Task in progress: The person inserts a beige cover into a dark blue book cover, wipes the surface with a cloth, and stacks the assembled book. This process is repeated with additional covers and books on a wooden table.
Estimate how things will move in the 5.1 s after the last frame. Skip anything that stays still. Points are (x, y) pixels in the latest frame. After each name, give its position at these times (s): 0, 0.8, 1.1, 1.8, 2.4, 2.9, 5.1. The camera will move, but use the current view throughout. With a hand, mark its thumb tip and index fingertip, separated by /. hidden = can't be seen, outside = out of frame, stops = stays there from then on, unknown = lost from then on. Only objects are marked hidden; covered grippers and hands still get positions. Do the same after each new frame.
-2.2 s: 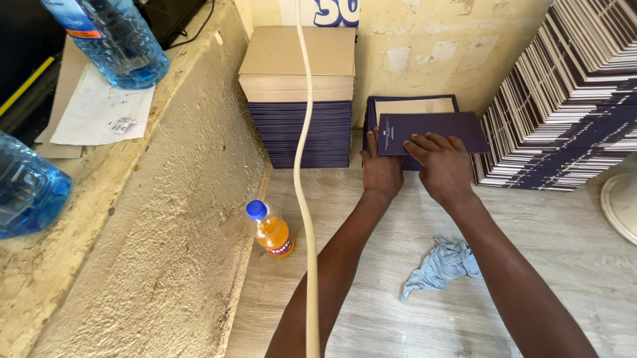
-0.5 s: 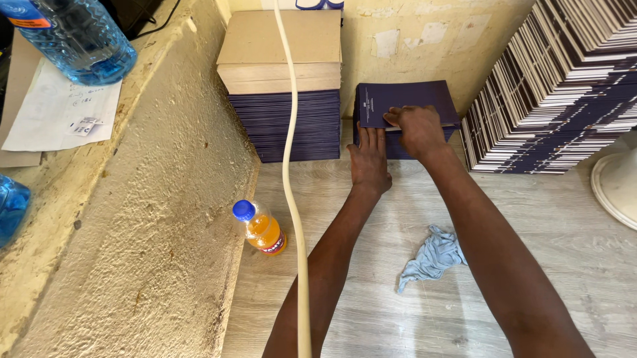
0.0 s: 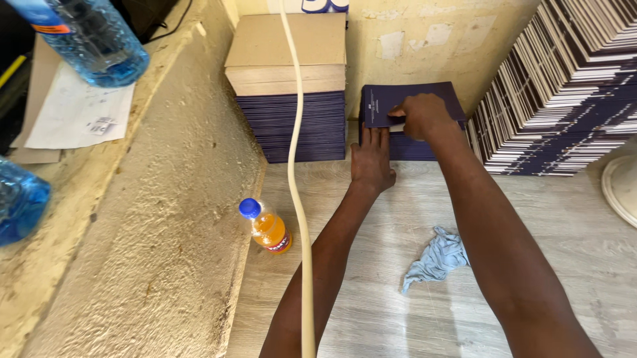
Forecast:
left hand: (395, 177)/(386, 129) (382, 139)/(386, 135) (374, 134)/(368, 123) (383, 127)/(359, 112) (395, 133)/(375, 114) (392, 136)/(372, 115) (315, 301)/(292, 282)
right hand: (407, 130)/(390, 117) (406, 133)/(389, 121) (421, 125)/(409, 111) (436, 127)/(449, 106) (427, 137)/(437, 114) (428, 138)/(437, 113) unknown

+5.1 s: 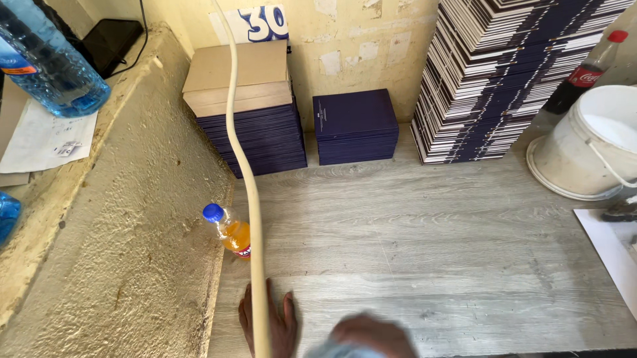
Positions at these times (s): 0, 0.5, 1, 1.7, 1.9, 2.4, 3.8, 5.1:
dark blue book cover with beige backing: (354, 112) (354, 112) (354, 112) (354, 112) (354, 112) (354, 112) (356, 114) (412, 314)
light blue cloth: hidden (323, 283) (330, 297) (341, 318) (369, 357) (412, 189) (370, 258) (370, 258)
left hand: (290, 300)/(266, 286) (288, 303)/(259, 288) (289, 303)/(258, 288) (289, 303)/(257, 291) (290, 303)/(258, 291) (338, 271)/(333, 258) (324, 138)/(317, 129) (364, 340)/(363, 341)

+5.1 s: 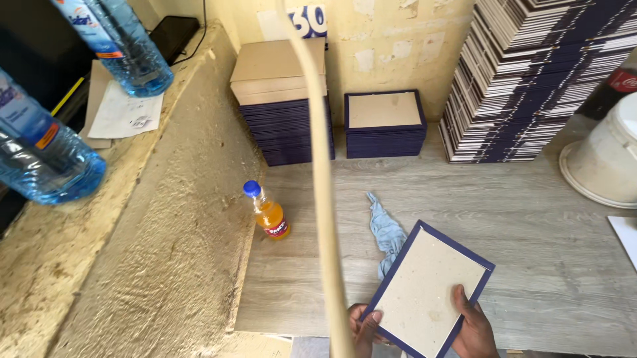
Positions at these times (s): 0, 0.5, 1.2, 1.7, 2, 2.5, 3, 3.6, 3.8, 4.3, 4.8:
dark blue book cover with beige backing: (428, 291) (419, 326) (413, 333) (404, 332) (405, 331) (399, 348) (426, 279) (400, 325) (389, 325) (392, 316) (396, 281)
left hand: (380, 318)/(378, 320) (390, 354)/(388, 334) (384, 288)/(400, 295) (375, 295)/(393, 297) (370, 292)/(387, 300) (402, 316)/(399, 310) (369, 298)/(369, 319) (351, 294)/(365, 299) (343, 292)/(356, 298) (347, 291)/(358, 291) (355, 323)/(354, 326)
right hand: (461, 292)/(449, 276) (471, 299)/(465, 316) (460, 317)/(464, 343) (450, 316)/(455, 345) (447, 323)/(459, 354) (422, 349)/outside (485, 306)/(475, 319) (464, 307)/(439, 311) (453, 307)/(431, 310) (458, 303)/(435, 304) (483, 297)/(444, 284)

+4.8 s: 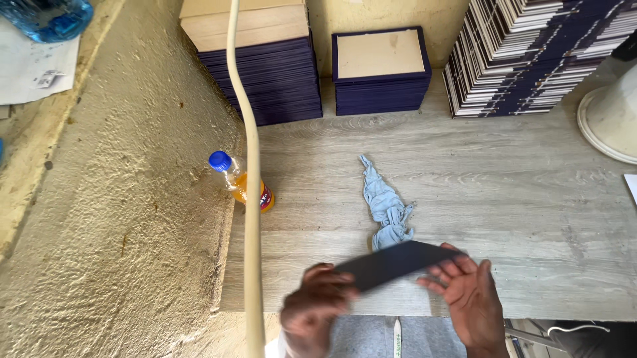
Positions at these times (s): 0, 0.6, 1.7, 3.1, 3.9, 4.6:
dark blue book cover with beige backing: (396, 265) (439, 250) (387, 221) (405, 225) (407, 225) (473, 259)
left hand: (348, 312)/(347, 316) (383, 320)/(362, 299) (367, 275)/(359, 260) (326, 284)/(365, 269) (351, 271)/(381, 266) (407, 305)/(428, 291)
right hand: (488, 267)/(444, 252) (478, 274)/(482, 249) (419, 297)/(406, 283) (431, 300)/(417, 280) (430, 297)/(420, 278) (458, 297)/(447, 264)

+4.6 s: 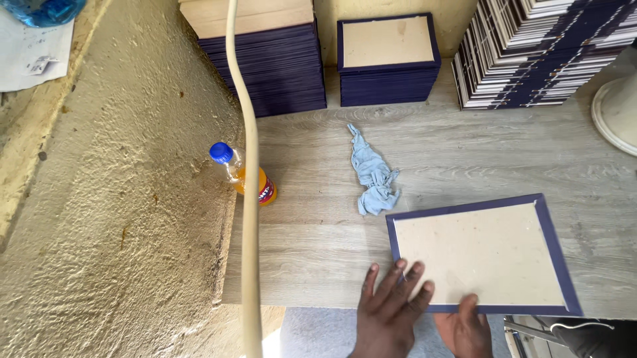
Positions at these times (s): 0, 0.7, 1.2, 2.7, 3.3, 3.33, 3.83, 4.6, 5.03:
dark blue book cover with beige backing: (480, 258) (397, 219) (396, 226) (414, 237) (386, 19) (383, 23) (388, 20) (394, 41) (394, 41)
beige cover board with white flaps: hidden hidden hidden (548, 227) (548, 227) (548, 227) (548, 227) (548, 227) (540, 246)
left hand: (411, 303)/(433, 289) (375, 284)/(381, 280) (376, 284)/(379, 267) (418, 311)/(410, 284) (374, 287)/(376, 275) (374, 286)/(376, 275) (374, 285)/(375, 275) (378, 284)/(380, 273) (465, 340)/(473, 329)
right hand: (463, 295)/(452, 261) (455, 295)/(473, 246) (431, 292)/(421, 288) (421, 301)/(411, 263) (381, 45)/(358, 24) (379, 49)/(357, 30) (385, 55)/(366, 43) (380, 92)/(385, 58) (578, 227)/(592, 224)

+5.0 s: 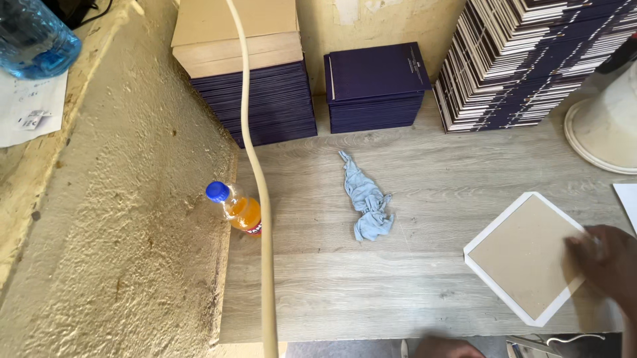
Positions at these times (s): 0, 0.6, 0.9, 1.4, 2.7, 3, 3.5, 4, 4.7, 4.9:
light blue cloth: (366, 200) (366, 200) (366, 200) (366, 200) (366, 203) (404, 208) (392, 198) (413, 245) (420, 200) (420, 200)
beige cover board with white flaps: (530, 259) (467, 297) (429, 320) (392, 296) (391, 287) (391, 284) (389, 284) (378, 325) (377, 299) (385, 276)
right hand: (564, 238)/(576, 234) (559, 287)/(547, 271) (481, 295)/(469, 276) (424, 272)/(425, 271) (378, 248)/(379, 245) (422, 254)/(426, 258) (377, 238)/(386, 237) (393, 283)/(401, 290) (412, 282)/(408, 283) (418, 257)/(420, 239)

